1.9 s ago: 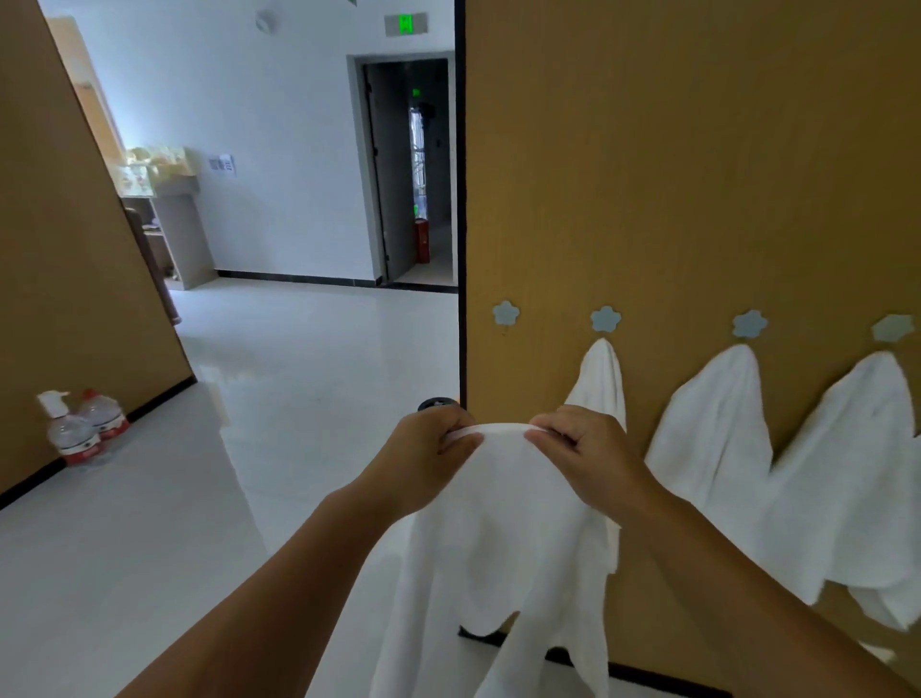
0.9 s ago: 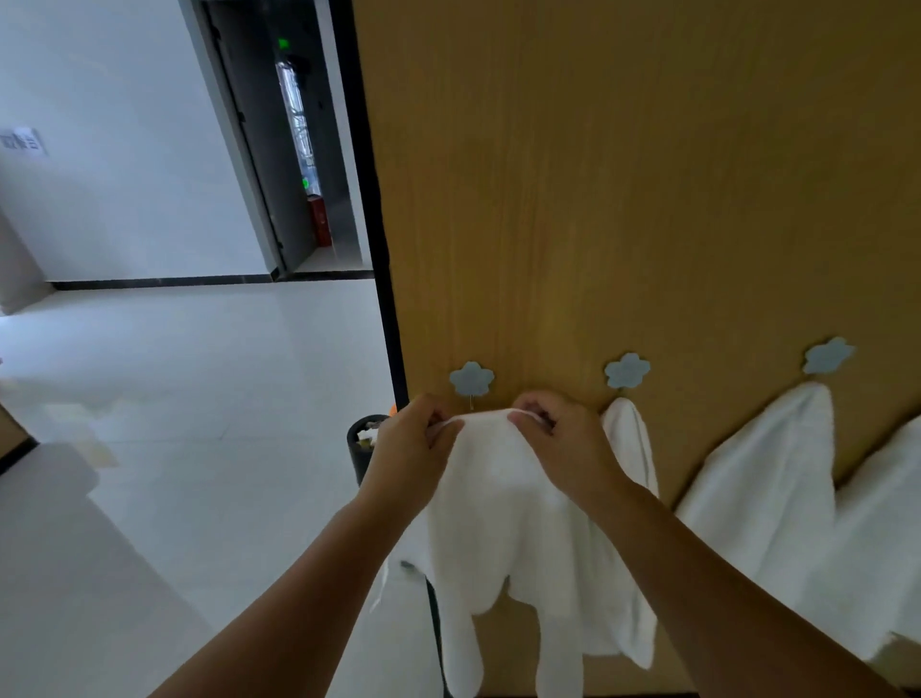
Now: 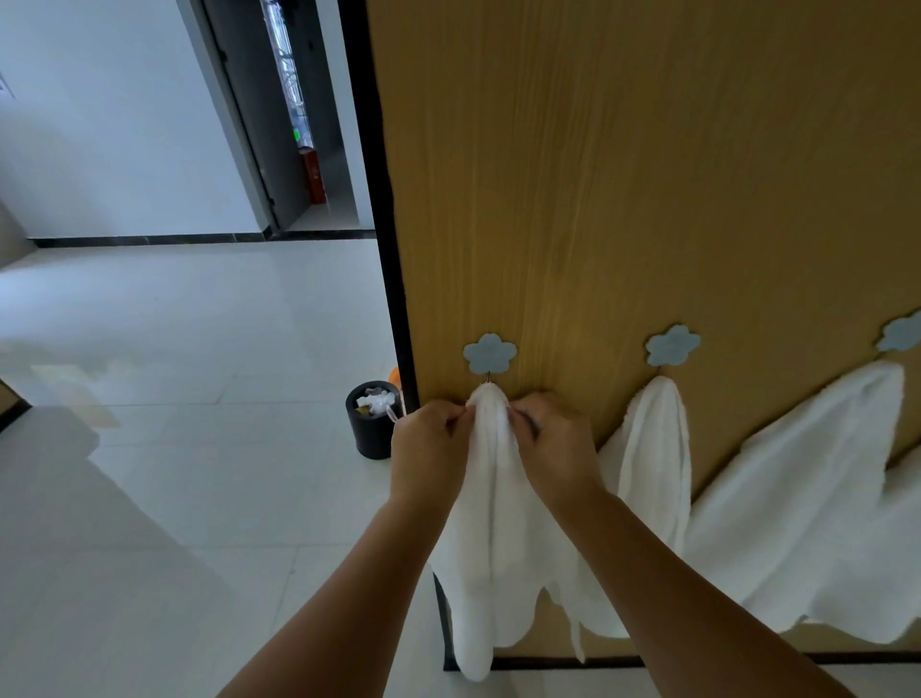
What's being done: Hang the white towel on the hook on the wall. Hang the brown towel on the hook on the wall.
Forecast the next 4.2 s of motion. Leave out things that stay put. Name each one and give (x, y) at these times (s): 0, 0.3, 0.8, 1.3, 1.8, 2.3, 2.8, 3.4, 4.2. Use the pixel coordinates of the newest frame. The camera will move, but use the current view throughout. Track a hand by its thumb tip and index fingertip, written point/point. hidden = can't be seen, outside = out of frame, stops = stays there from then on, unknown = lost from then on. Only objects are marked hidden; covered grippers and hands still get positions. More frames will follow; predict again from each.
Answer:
white towel: (489, 525) (493, 541) (492, 585) (492, 585) (492, 585) hidden hidden hidden hidden
left hand: (467, 403)/(470, 427) (460, 429)/(459, 464) (497, 443)/(493, 419) (546, 509)/(550, 503) outside unknown
right hand: (514, 408)/(509, 415) (534, 443)/(530, 463) (613, 454)/(610, 469) (693, 556)/(697, 527) outside unknown

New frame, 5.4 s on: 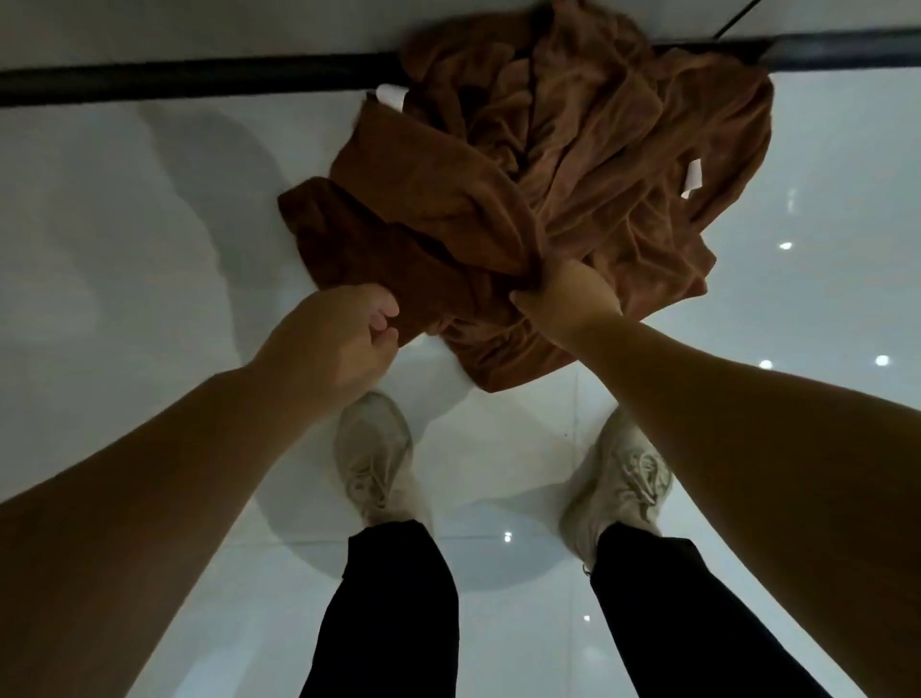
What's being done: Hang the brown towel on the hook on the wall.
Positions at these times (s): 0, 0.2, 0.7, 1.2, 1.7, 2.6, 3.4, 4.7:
brown towel: (439, 194) (445, 189) outside hidden hidden hidden hidden hidden
right hand: (520, 288)/(534, 288) (551, 263)/(539, 266) unknown

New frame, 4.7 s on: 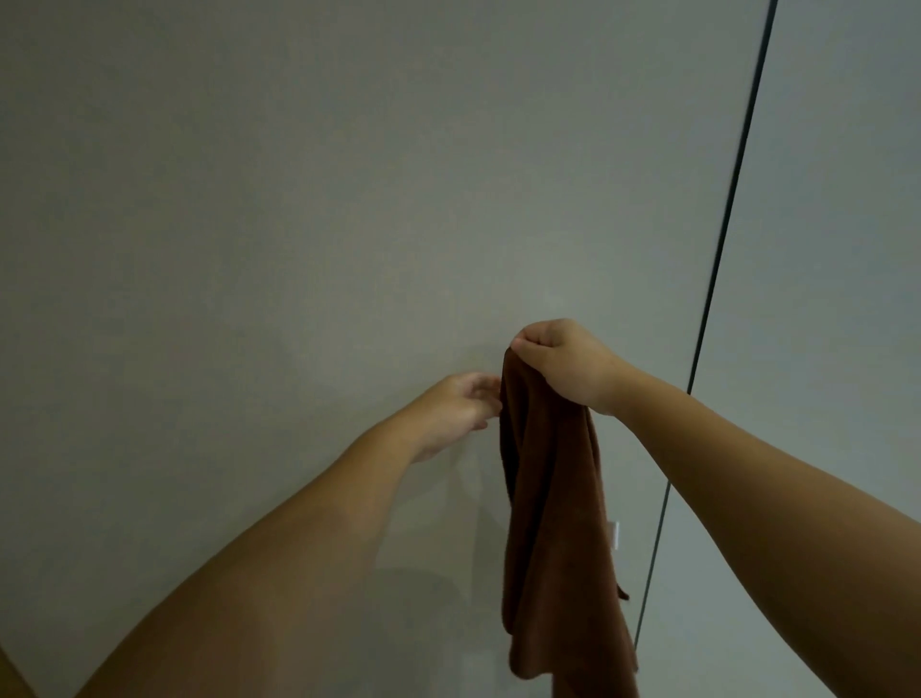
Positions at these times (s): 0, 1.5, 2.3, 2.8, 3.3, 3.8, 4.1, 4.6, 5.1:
brown towel: (558, 533) (312, 541) outside hidden hidden hidden hidden hidden hidden
left hand: (504, 404)/(517, 391) (241, 392)/(234, 429) outside unknown
right hand: (516, 337)/(509, 364) (306, 387)/(325, 414) outside unknown

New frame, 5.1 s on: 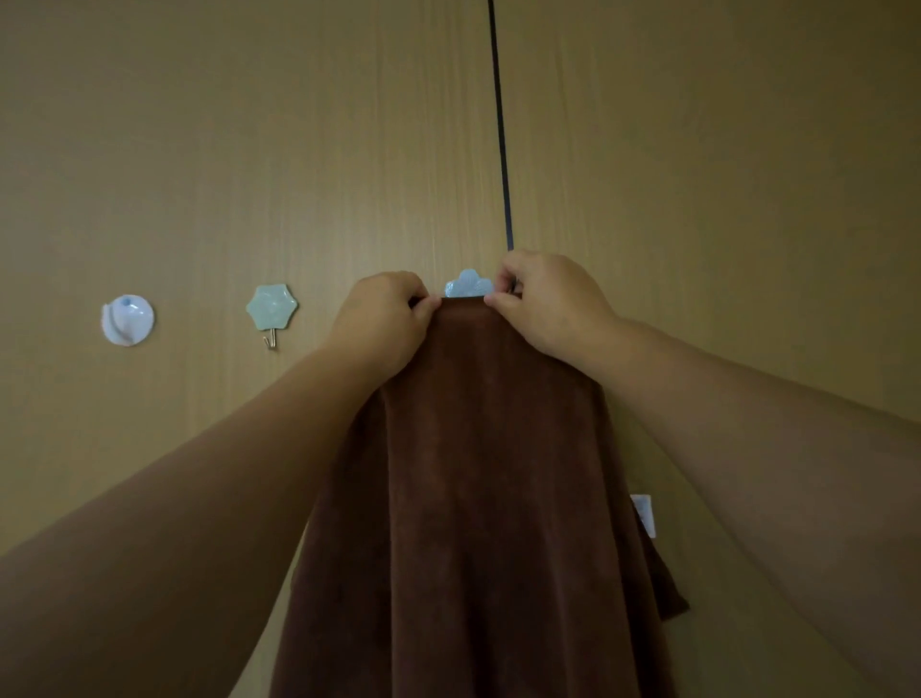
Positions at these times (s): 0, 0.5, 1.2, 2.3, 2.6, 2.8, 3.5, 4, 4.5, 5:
brown towel: (482, 518) (494, 548) (484, 661) hidden hidden hidden hidden hidden hidden hidden
left hand: (433, 287)/(425, 301) (436, 342)/(436, 361) (475, 501)/(473, 501) unknown
right hand: (486, 289)/(501, 291) (509, 348)/(503, 346) (599, 524)/(589, 496) unknown

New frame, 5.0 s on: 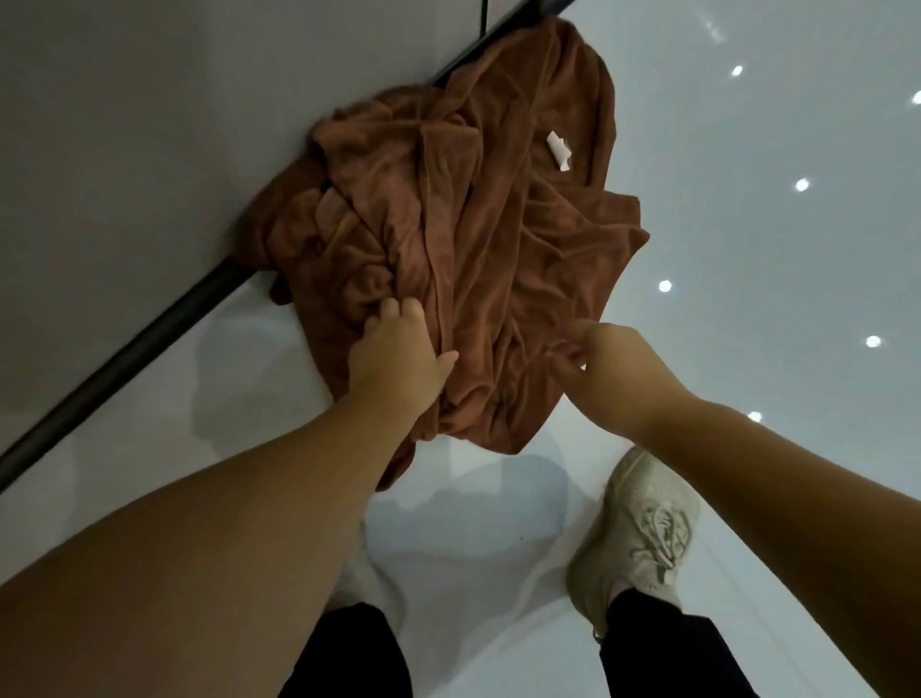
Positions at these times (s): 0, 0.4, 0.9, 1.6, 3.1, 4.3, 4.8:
left hand: (457, 347)/(413, 304) (423, 319)/(427, 293) unknown
right hand: (551, 345)/(543, 356) (540, 332)/(532, 328) unknown

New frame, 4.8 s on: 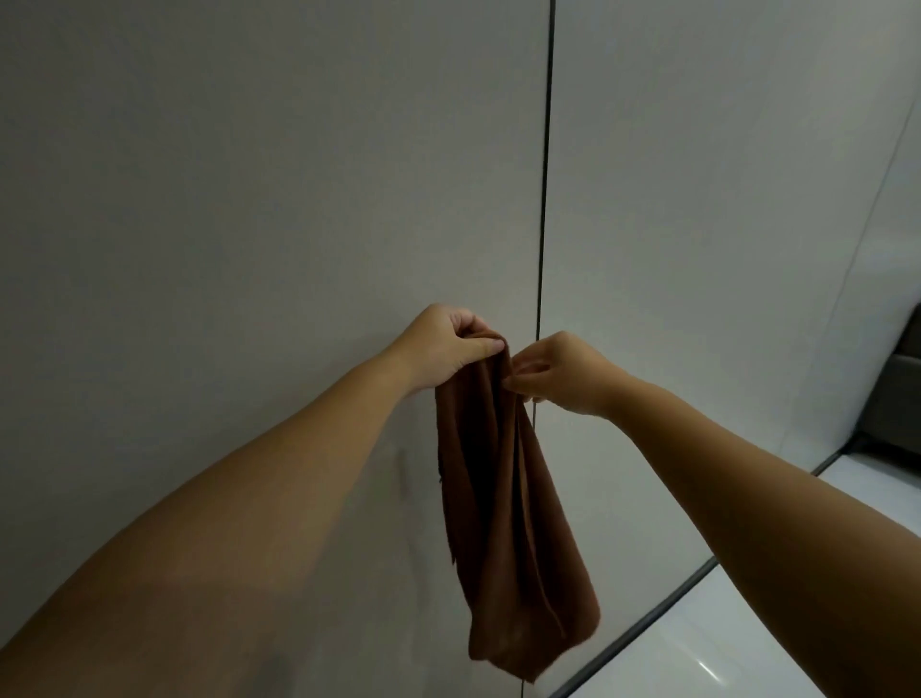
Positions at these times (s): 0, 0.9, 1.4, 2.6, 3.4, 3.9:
brown towel: (507, 511) (450, 487) (356, 512) hidden hidden hidden
left hand: (502, 340)/(500, 342) (409, 373)/(411, 378) (315, 360)/(332, 372) unknown
right hand: (507, 377)/(500, 374) (451, 354)/(447, 369) (355, 406)/(331, 392) unknown

